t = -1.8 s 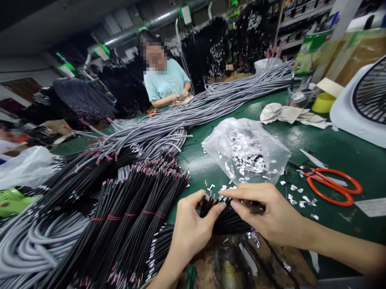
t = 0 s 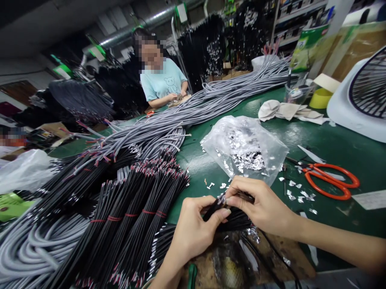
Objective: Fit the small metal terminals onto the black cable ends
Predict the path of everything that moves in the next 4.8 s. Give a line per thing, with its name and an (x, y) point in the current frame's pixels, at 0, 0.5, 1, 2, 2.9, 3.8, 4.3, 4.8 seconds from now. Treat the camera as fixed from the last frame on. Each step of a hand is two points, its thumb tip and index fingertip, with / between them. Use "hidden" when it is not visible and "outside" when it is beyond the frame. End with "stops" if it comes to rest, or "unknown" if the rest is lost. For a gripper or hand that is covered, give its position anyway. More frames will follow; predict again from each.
small dark thread snips: (244, 196) (244, 197) (245, 197) (237, 208) (244, 203) (240, 202) (241, 197) (236, 198)
left hand: (228, 209)/(228, 220) (228, 205)/(219, 210) (225, 202)/(225, 217) (228, 206)/(227, 222) (220, 199)/(213, 211) (219, 200)/(205, 214) (224, 205)/(225, 214) (230, 207)/(227, 217)
right hand: (227, 197)/(231, 204) (227, 195)/(224, 200) (229, 197)/(223, 201) (236, 198)/(232, 202) (236, 201)/(217, 189) (228, 199)/(218, 196) (227, 201)/(222, 196) (234, 200)/(234, 206)

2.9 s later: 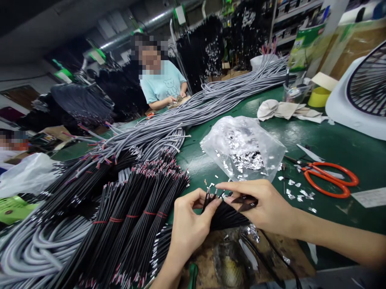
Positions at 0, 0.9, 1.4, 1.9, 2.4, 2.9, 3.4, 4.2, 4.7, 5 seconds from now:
small dark thread snips: (242, 202) (239, 201) (239, 197) (235, 198) (244, 193) (258, 177) (238, 198) (239, 202) (237, 199) (237, 200)
left hand: (219, 199)/(213, 211) (218, 200)/(205, 214) (223, 205)/(224, 213) (229, 207)/(226, 217) (227, 205)/(225, 216) (222, 202)/(225, 209) (211, 193)/(217, 199) (216, 196)/(217, 201) (218, 198)/(215, 203) (219, 199)/(211, 209)
right hand: (234, 201)/(216, 189) (227, 199)/(217, 196) (226, 201)/(221, 196) (233, 200)/(233, 206) (233, 188)/(234, 193) (234, 178)/(233, 186) (232, 198)/(226, 200) (229, 203)/(212, 190) (226, 199)/(214, 190) (225, 200)/(214, 195)

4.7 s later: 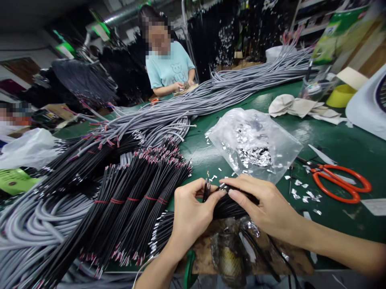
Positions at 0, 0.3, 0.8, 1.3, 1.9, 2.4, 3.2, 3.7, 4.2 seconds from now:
small dark thread snips: (244, 193) (243, 195) (249, 192) (249, 195) (247, 189) (246, 195) (249, 189) (252, 186) (246, 190)
left hand: (222, 190)/(219, 195) (224, 191)/(215, 201) (226, 195)/(226, 206) (227, 195)/(218, 204) (225, 190)/(225, 193) (225, 192)/(216, 203) (233, 201)/(237, 215) (229, 196)/(223, 202) (226, 192)/(223, 195)
right hand: (232, 192)/(220, 183) (231, 193)/(219, 187) (234, 191)/(223, 184) (233, 191)/(238, 200) (234, 188)/(222, 176) (233, 193)/(221, 187) (232, 194)/(229, 186) (234, 188)/(239, 197) (236, 189)/(225, 173)

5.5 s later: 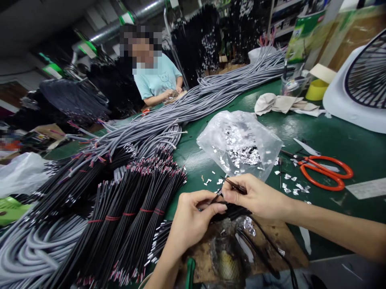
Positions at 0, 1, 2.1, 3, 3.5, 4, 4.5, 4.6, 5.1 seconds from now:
small dark thread snips: (236, 186) (234, 188) (242, 185) (240, 188) (237, 183) (252, 163) (246, 160) (246, 161) (229, 173)
left hand: (226, 205)/(225, 208) (216, 195)/(216, 192) (225, 202)/(229, 211) (226, 203)/(225, 202) (226, 205)/(227, 204) (225, 200)/(217, 207) (220, 191)/(213, 199) (221, 190)/(215, 197) (223, 189)/(218, 194)
right hand: (220, 193)/(229, 203) (222, 188)/(212, 180) (220, 189)/(223, 196) (226, 189)/(229, 193) (217, 191)/(229, 200) (235, 165)/(234, 168) (225, 174)/(225, 179) (226, 171)/(224, 174) (223, 178)/(225, 181)

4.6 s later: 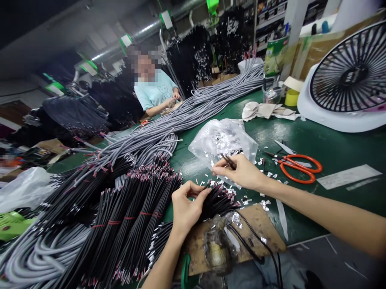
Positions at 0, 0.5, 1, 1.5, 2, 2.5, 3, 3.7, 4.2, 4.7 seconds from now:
bundle of black cables with a red band: (197, 214) (196, 217) (193, 219) (142, 206) (161, 222) (166, 221) (165, 220) (170, 224) stops
small dark thread snips: (229, 162) (217, 173) (228, 157) (222, 175) (220, 187) (221, 196) (222, 191) (217, 183) (218, 187) (216, 188)
left hand: (209, 188)/(205, 195) (212, 188)/(208, 192) (211, 216)/(206, 201) (132, 206)/(137, 193) (155, 246)/(151, 248) (197, 213)/(190, 196) (196, 207)/(199, 197) (206, 201)/(209, 203) (204, 199)/(208, 211) (200, 196)/(207, 197)
right hand: (213, 172)/(212, 175) (212, 178)/(214, 181) (233, 159)/(221, 150) (215, 176)/(207, 176) (227, 187)/(218, 188) (221, 198)/(215, 204) (218, 196)/(216, 199) (204, 190)/(210, 197) (205, 191)/(213, 200) (205, 190)/(204, 191)

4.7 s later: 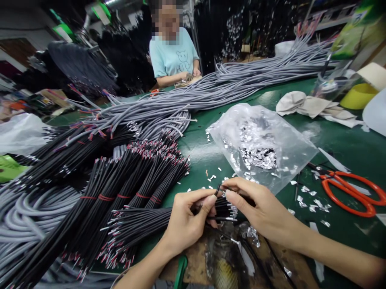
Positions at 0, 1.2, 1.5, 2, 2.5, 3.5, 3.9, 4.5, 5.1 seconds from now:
bundle of black cables with a red band: (172, 218) (173, 220) (175, 219) (170, 221) (173, 222) (200, 221) (196, 196) (197, 204) (196, 211)
small dark thread snips: (241, 193) (247, 199) (249, 197) (246, 216) (266, 160) (254, 208) (288, 194) (295, 213) (292, 187)
left hand: (216, 198)/(224, 200) (218, 199)/(221, 207) (222, 204)/(224, 216) (228, 233)/(219, 249) (219, 225)/(218, 198) (246, 239)/(236, 207) (231, 169)/(222, 179) (235, 180)/(225, 188) (238, 198)/(227, 200)
right hand: (226, 192)/(221, 192) (227, 194)/(220, 203) (229, 199)/(226, 193) (231, 224)/(249, 238) (266, 161)/(253, 149) (237, 213)/(238, 211) (251, 200)/(241, 186) (256, 217)/(243, 201) (252, 187)/(243, 184)

